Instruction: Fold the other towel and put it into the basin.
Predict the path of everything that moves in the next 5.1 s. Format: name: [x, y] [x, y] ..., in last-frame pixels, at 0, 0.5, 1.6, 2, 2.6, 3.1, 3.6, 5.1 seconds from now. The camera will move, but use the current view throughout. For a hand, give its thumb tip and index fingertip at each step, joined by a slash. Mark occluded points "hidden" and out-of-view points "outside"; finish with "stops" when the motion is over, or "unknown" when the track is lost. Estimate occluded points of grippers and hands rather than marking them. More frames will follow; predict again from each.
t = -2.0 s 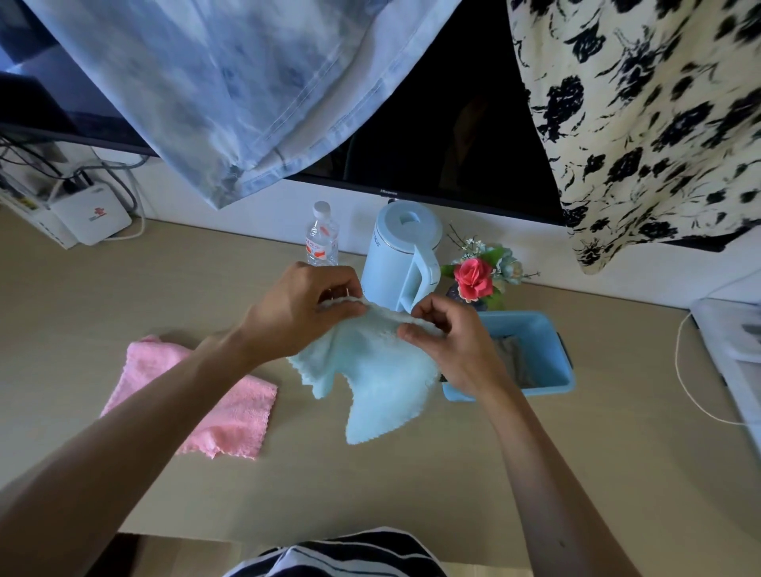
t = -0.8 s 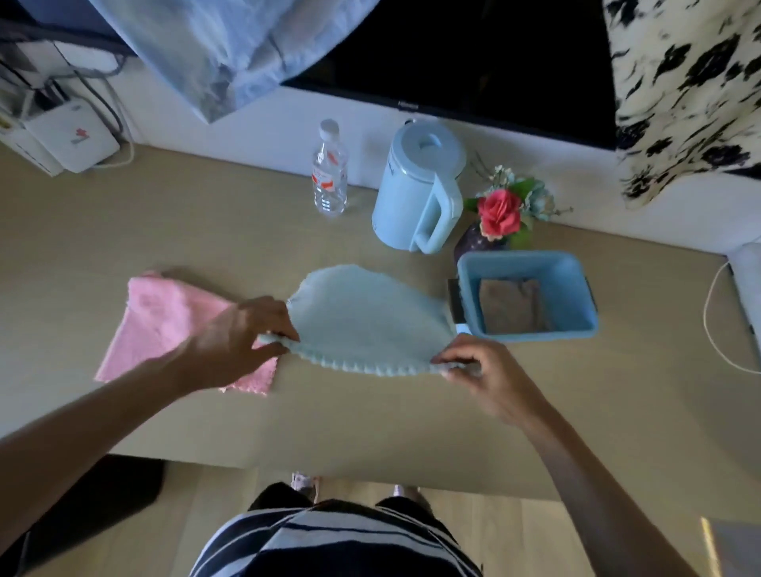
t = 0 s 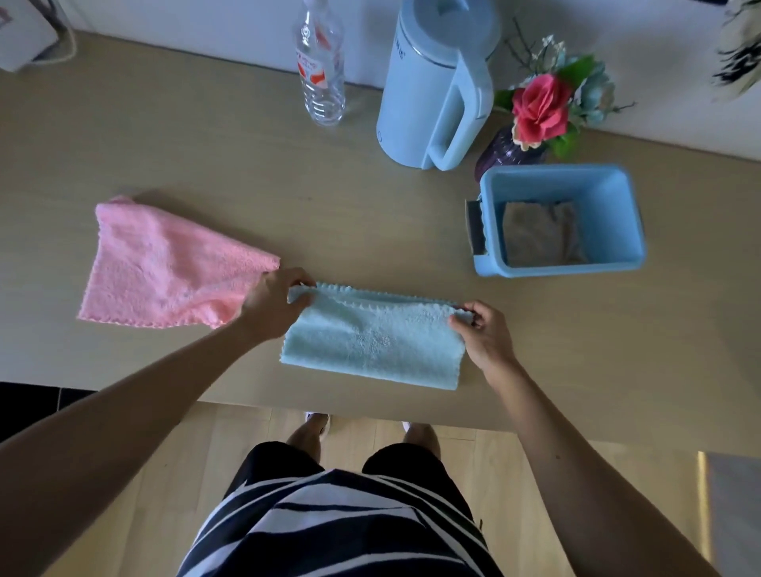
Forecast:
light blue towel: [375, 338] [381, 337] [370, 306] [379, 338] [377, 332] [372, 332] [389, 336] [577, 223]
left hand: [311, 293]/[312, 286] [315, 315]/[327, 288] [342, 401]/[364, 347] [368, 353]/[342, 358] [348, 325]/[335, 310] [357, 356]/[357, 311] [371, 351]/[368, 298] [564, 240]/[555, 208]
right hand: [448, 318]/[452, 318] [437, 324]/[449, 303] [402, 367]/[402, 365] [392, 365]/[396, 336] [409, 304]/[415, 307] [366, 353]/[391, 312] [393, 359]/[423, 317] [599, 232]/[596, 204]

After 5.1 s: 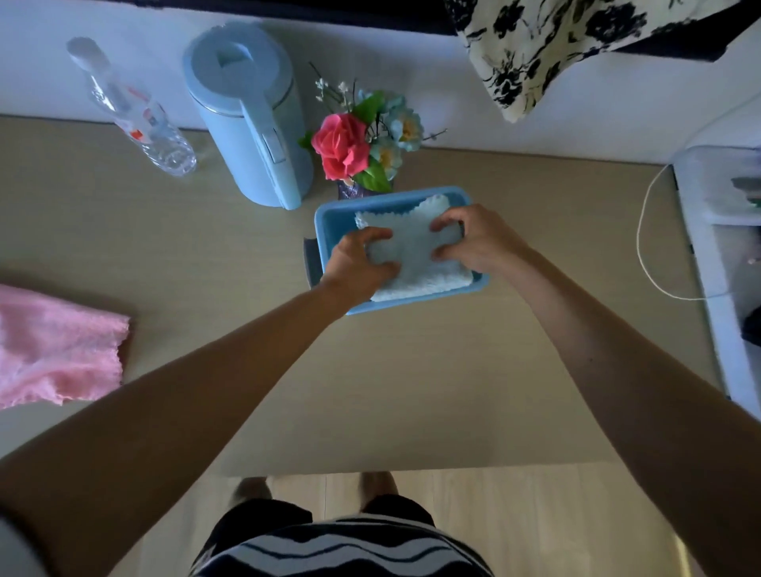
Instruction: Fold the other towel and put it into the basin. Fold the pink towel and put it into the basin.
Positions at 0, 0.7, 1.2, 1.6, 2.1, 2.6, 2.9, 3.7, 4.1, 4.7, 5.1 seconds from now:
light blue towel: [414, 250] [409, 258] [407, 260] [398, 261] stops
pink towel: [48, 345] [48, 345] [48, 345] [48, 345] [48, 345] [68, 332] [53, 336] [124, 268] [122, 244] [165, 205] [215, 318]
left hand: [398, 270]/[391, 238] [394, 276]/[387, 240] [397, 288]/[393, 240] [347, 263]/[332, 228] [100, 351]/[97, 335] [114, 403]/[99, 364] [23, 345]/[28, 333] outside outside outside [40, 398]/[34, 392]
right hand: [432, 258]/[431, 230] [439, 254]/[430, 231] [432, 260]/[422, 241] [391, 232]/[408, 200] [116, 330]/[143, 285] [85, 353]/[106, 307] [71, 352]/[90, 294] outside [108, 256]/[80, 263] [184, 204]/[182, 207] [246, 383]/[248, 382]

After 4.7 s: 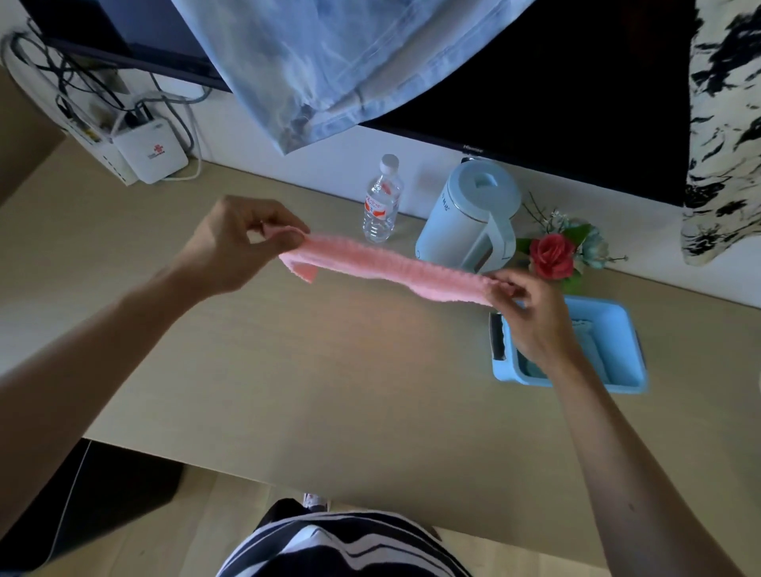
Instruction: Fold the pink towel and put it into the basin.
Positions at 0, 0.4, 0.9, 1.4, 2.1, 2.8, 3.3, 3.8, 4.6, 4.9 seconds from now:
pink towel: [386, 267] [368, 360] [363, 394] [367, 387] [370, 379] [382, 376] [379, 370] [381, 387] stops
left hand: [298, 238]/[306, 232] [290, 397]/[299, 392] [308, 353]/[311, 350] [315, 333]/[314, 338] [362, 394]/[356, 362] [357, 382]/[376, 366] [370, 439]/[370, 416] [353, 375]/[345, 392] [369, 401]/[366, 360] [374, 392]/[363, 349]
right hand: [486, 284]/[479, 285] [431, 426]/[429, 426] [434, 385]/[431, 383] [447, 363]/[444, 368] [377, 400]/[394, 361] [395, 472]/[386, 430] [390, 418]/[391, 433] [404, 372]/[417, 385] [375, 401]/[398, 366] [379, 399]/[405, 366]

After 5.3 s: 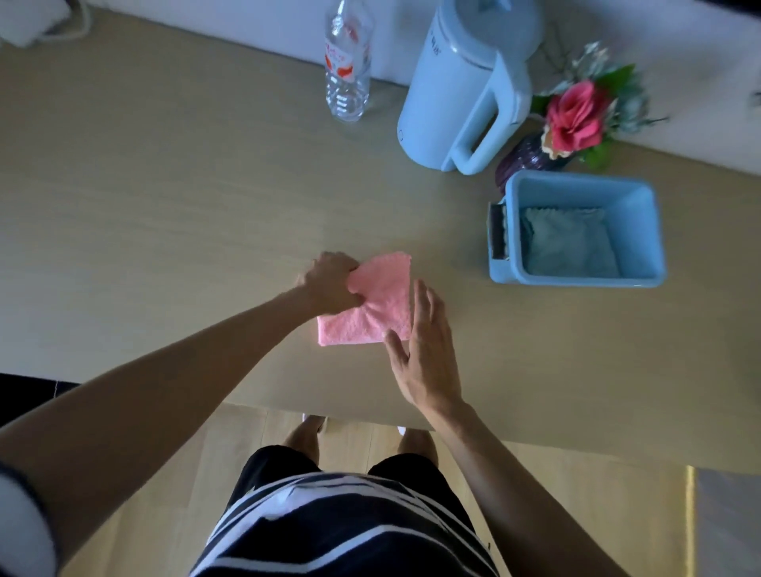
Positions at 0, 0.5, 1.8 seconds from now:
pink towel: [375, 301] [568, 187] [581, 240]
left hand: [360, 294]/[354, 285] [588, 205]/[547, 165] [570, 256]/[567, 211]
right hand: [385, 327]/[420, 279] [588, 221]/[625, 171] [614, 239]/[599, 217]

